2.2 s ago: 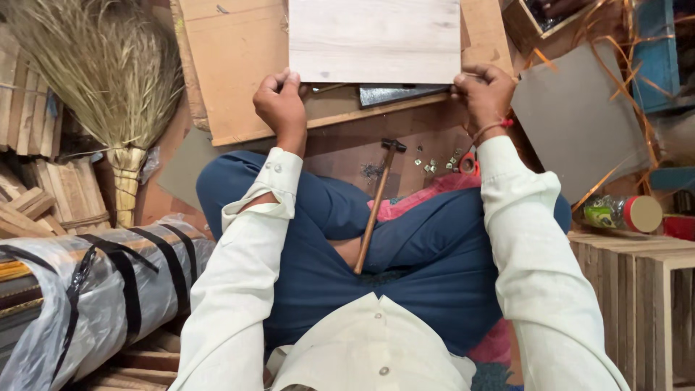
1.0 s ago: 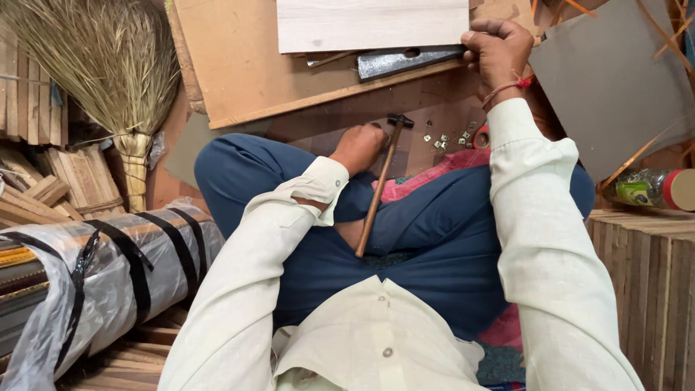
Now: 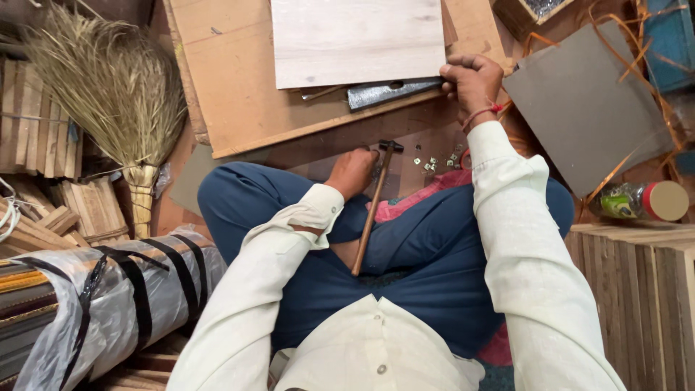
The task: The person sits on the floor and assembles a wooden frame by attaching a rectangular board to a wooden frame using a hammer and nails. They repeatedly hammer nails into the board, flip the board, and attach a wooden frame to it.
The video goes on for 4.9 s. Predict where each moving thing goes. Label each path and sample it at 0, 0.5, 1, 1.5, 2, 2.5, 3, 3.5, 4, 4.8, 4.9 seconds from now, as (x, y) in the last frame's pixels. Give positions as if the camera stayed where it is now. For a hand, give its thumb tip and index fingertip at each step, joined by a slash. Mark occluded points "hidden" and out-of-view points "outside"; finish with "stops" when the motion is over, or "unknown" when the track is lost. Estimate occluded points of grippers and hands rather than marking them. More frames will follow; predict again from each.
white wood-grain board: (358, 39) (359, 24) (358, 22) (355, 30) (353, 41) stops
wooden-handled hammer: (374, 204) (374, 204) (374, 204) (374, 204) (374, 204) (428, 176) (426, 136) (448, 121) (448, 119) (420, 133) (428, 126)
left hand: (368, 168)/(372, 165) (375, 170)/(374, 167) (372, 157)/(377, 151) (420, 61)/(423, 60) (421, 63)/(426, 66) (424, 69)/(428, 70) (422, 67)/(427, 69) (420, 65)/(420, 64) (415, 60)/(416, 58) (424, 61)/(421, 55) (423, 60)/(421, 55)
right hand: (445, 67)/(450, 61) (445, 68)/(450, 62) (444, 64)/(450, 59) (442, 67)/(448, 63) (375, 179)/(402, 157) (417, 193)/(420, 180) (429, 169)/(440, 147) (441, 167)/(453, 144) (443, 170)/(449, 151) (433, 162)/(430, 158) (433, 165)/(430, 160)

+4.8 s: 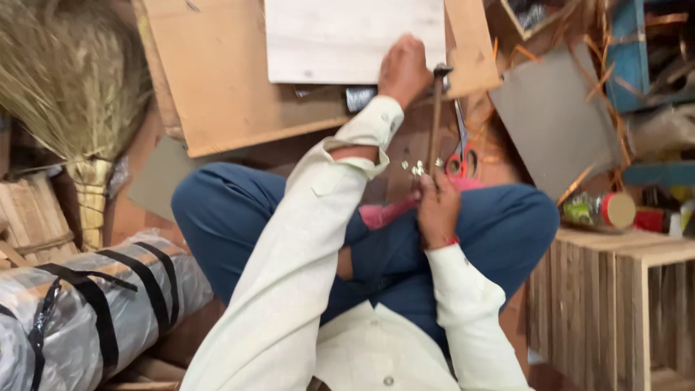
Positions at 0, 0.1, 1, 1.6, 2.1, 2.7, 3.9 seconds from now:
wooden-handled hammer: (433, 147) (441, 140) (471, 151) (449, 152) (436, 148) (422, 152) (422, 150)
left hand: (422, 66)/(418, 59) (421, 64)/(419, 58) (418, 129)/(429, 114) (360, 174)/(362, 173) (371, 147)/(382, 140) (377, 71)/(383, 75) (379, 73)/(386, 78)
right hand: (434, 173)/(430, 168) (434, 175)/(430, 170) (456, 170)/(451, 155) (437, 170)/(434, 156) (418, 175)/(422, 157) (412, 177)/(410, 165) (421, 182)/(417, 173)

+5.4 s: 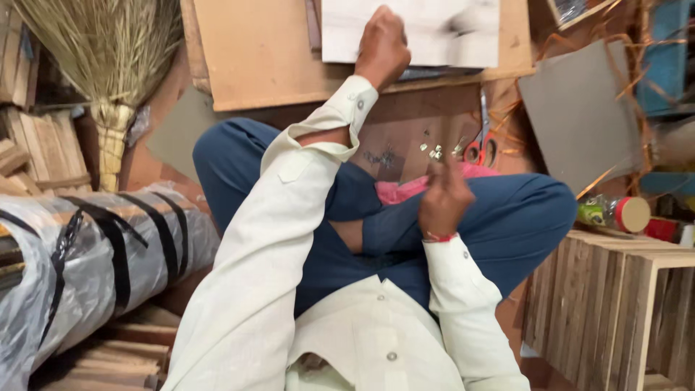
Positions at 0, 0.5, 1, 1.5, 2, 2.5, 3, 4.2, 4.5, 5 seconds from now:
white wood-grain board: (413, 29) (413, 29) (451, 43) (453, 37) stops
wooden-handled hammer: (448, 114) (434, 125) (430, 123) (427, 121) stops
left hand: (397, 41)/(399, 45) (362, 56)/(366, 47) (375, 71)/(375, 64) (363, 122)/(363, 120) (381, 138)/(379, 136) (394, 138)/(391, 134) (375, 136)/(379, 133) (379, 89)/(384, 87) (368, 46)/(376, 50) (368, 52)/(373, 54)
right hand: (440, 164)/(449, 148) (430, 158)/(428, 159) (426, 160)/(425, 153) stops

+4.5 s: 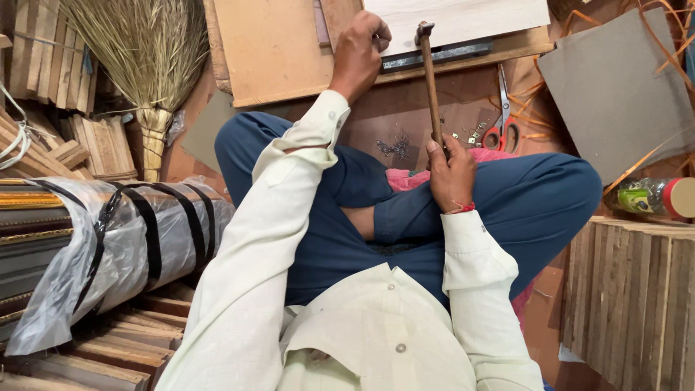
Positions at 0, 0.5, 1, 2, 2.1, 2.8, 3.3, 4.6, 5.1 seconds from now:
white wood-grain board: (456, 20) (456, 20) (456, 20) (456, 20) (456, 20) (456, 20) outside (395, 16) (380, 43)
wooden-handled hammer: (433, 108) (435, 109) (429, 105) (442, 84) (427, 109) (432, 99) (453, 126) (399, 182) (399, 182)
left hand: (376, 38)/(384, 40) (378, 44)/(382, 45) (386, 49)/(388, 47) (389, 46)/(392, 30) (389, 46)/(392, 29) (390, 47)/(392, 32) (387, 44)/(387, 29) (431, 49)/(424, 40) (392, 98)/(394, 100)
right hand: (432, 143)/(433, 138) (433, 146)/(435, 141) (432, 150)/(440, 128) (445, 140)/(453, 115) (443, 143)/(449, 117) (438, 143)/(445, 121) (445, 161)/(441, 153) (500, 117)/(501, 106) (461, 123)/(459, 117)

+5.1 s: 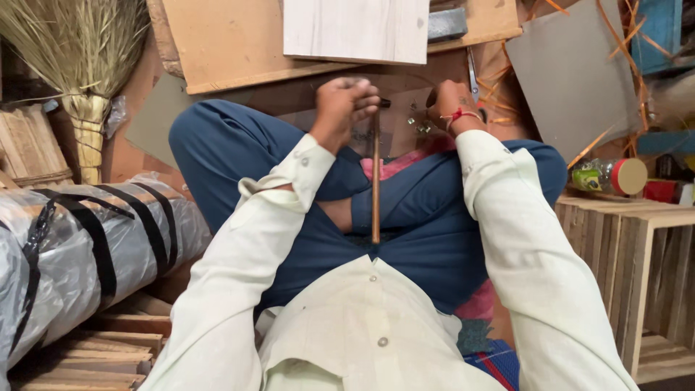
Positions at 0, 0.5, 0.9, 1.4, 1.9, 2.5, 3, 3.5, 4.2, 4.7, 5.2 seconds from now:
white wood-grain board: (356, 27) (356, 27) (356, 27) (356, 27) (356, 27) (356, 27) (373, 22) (379, 32) stops
small metal hanger clip: hidden hidden (335, 115) (348, 124) (352, 118) (345, 118) (374, 88) (382, 79) (382, 75) (376, 82) (388, 68)
left hand: (363, 81)/(365, 83) (367, 86)/(368, 88) (396, 109)/(399, 105) (388, 103)/(392, 103) (386, 103)/(388, 105) (345, 66)/(342, 67) (347, 82)/(349, 82) (378, 87)/(383, 86) (382, 92)/(386, 90) (385, 96)/(389, 96) (381, 93)/(385, 90)
right hand: (432, 107)/(429, 101) (424, 98)/(429, 91) (409, 105)/(407, 102) (400, 103)/(400, 94) (402, 108)/(401, 98) (393, 103)/(390, 105) (407, 90)/(403, 87) (402, 87)/(397, 88) (402, 89)/(399, 90) (405, 91)/(402, 91) (401, 91)/(395, 91)

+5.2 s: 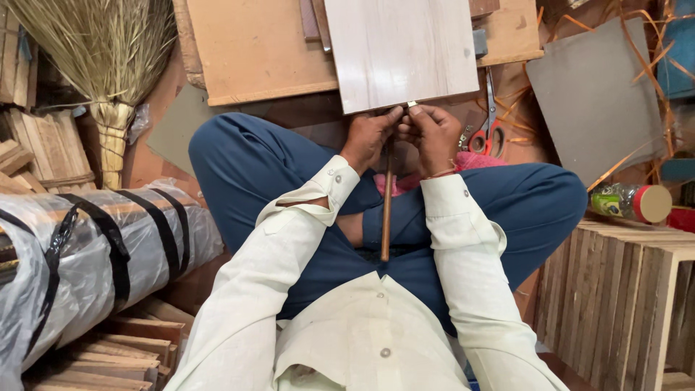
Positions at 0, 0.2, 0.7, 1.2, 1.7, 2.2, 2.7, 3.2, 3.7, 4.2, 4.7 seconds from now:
white wood-grain board: (401, 50) (399, 49) (399, 48) (400, 49) (401, 49) (403, 49) (401, 47) (403, 41) (401, 5) stops
wooden-handled hammer: (388, 190) (388, 190) (388, 190) (388, 190) (388, 190) (388, 190) (388, 190) (388, 190) (388, 190) (388, 190) (406, 172)
small metal hanger clip: (412, 104) (415, 104) (456, 98) (464, 99) (463, 101) (458, 104) (428, 110) (419, 94) (419, 94) hidden hidden
left hand: (397, 110)/(402, 107) (396, 109)/(401, 108) (393, 110)/(401, 113) (393, 108)/(401, 113) (394, 109)/(402, 114) (386, 98)/(402, 105) (378, 98)/(389, 98) (346, 93)/(341, 87) (347, 42)/(331, 31) (355, 90)/(360, 83) (373, 142)/(375, 140)
right hand: (417, 109)/(411, 109) (414, 108)/(408, 109) (413, 107)/(409, 105) (411, 104)/(406, 105) (410, 105)/(405, 107) (413, 107)/(409, 111) (413, 101)/(408, 108) (465, 93)/(467, 92) (450, 56)/(465, 33) (439, 99)/(437, 95) (395, 144)/(407, 121)

